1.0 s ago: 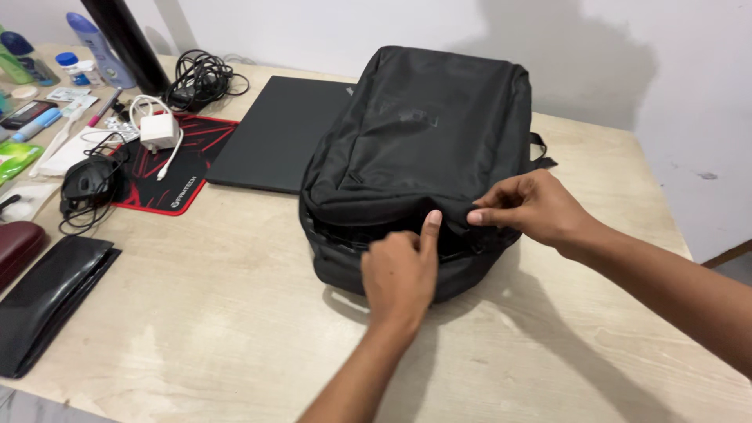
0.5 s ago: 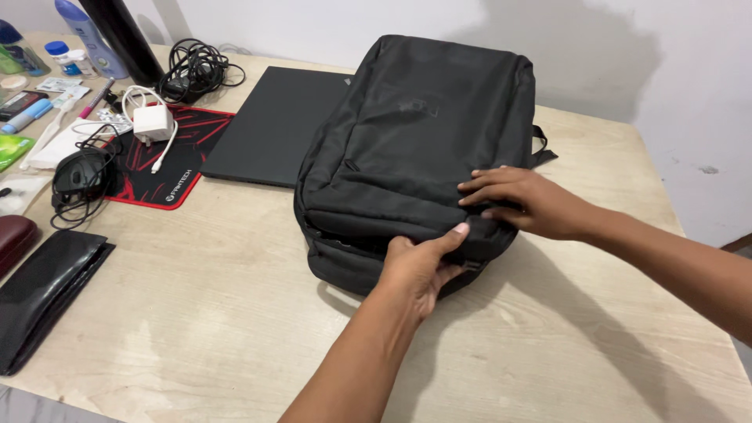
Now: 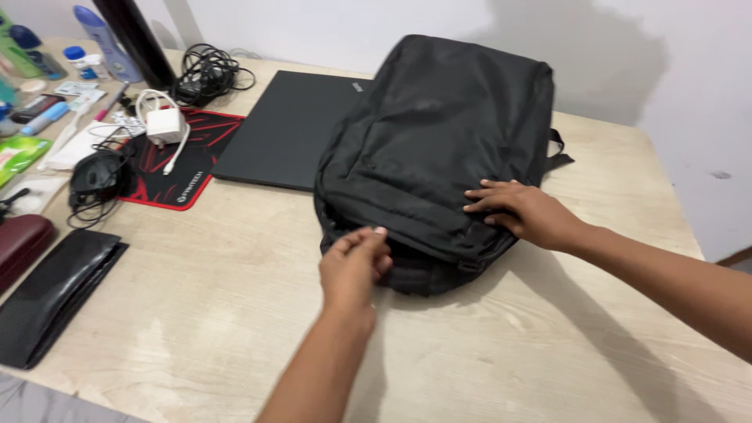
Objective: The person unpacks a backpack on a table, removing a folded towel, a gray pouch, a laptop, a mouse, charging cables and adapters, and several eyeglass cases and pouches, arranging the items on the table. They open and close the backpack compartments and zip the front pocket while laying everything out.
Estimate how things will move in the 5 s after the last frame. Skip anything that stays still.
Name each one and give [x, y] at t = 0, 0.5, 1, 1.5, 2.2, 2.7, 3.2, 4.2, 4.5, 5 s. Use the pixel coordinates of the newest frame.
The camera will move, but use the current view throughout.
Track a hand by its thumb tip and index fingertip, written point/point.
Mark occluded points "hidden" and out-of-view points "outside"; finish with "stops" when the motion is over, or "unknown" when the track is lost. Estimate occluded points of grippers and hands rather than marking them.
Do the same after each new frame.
left hand: [379, 230]/[375, 232] [421, 245]/[408, 253] [452, 278]/[459, 271] [467, 253]/[451, 257] [462, 223]/[440, 212] [465, 208]/[448, 212] [454, 205]/[436, 213] [500, 257]/[498, 281] [458, 263]/[452, 287] [454, 252]/[442, 264]
right hand: [489, 226]/[467, 212] [485, 273]/[495, 246] [481, 269]/[480, 256] [481, 254]/[484, 240] [493, 224]/[503, 210] [473, 241]/[482, 238] [515, 233]/[514, 233] [510, 220]/[518, 231] [523, 212]/[531, 222] [466, 255]/[465, 244]

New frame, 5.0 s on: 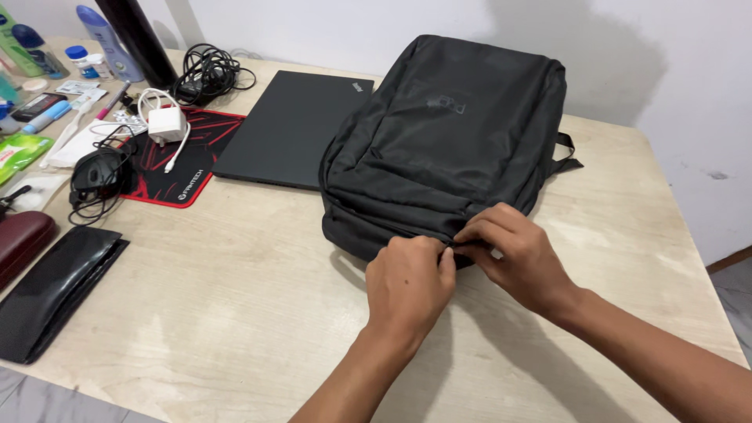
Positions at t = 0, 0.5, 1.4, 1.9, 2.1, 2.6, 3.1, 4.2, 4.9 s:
black backpack: [444, 150] [451, 159] [433, 173] [428, 175] [426, 173] [413, 177] [380, 177] [424, 171] [411, 145]
left hand: [449, 249]/[438, 261] [381, 241]/[369, 256] [354, 253]/[344, 273] [312, 252]/[319, 242] [315, 252]/[319, 255] [320, 257]/[325, 256] [304, 232]/[303, 229] [346, 168]/[346, 164] [268, 184]/[281, 175]
right hand: [462, 253]/[461, 242] [497, 255]/[497, 247] [375, 261]/[383, 253] [396, 261]/[406, 257] [381, 259]/[407, 252] [345, 249]/[351, 232] [315, 245]/[324, 216] [358, 216]/[357, 194] [346, 180]/[354, 159]

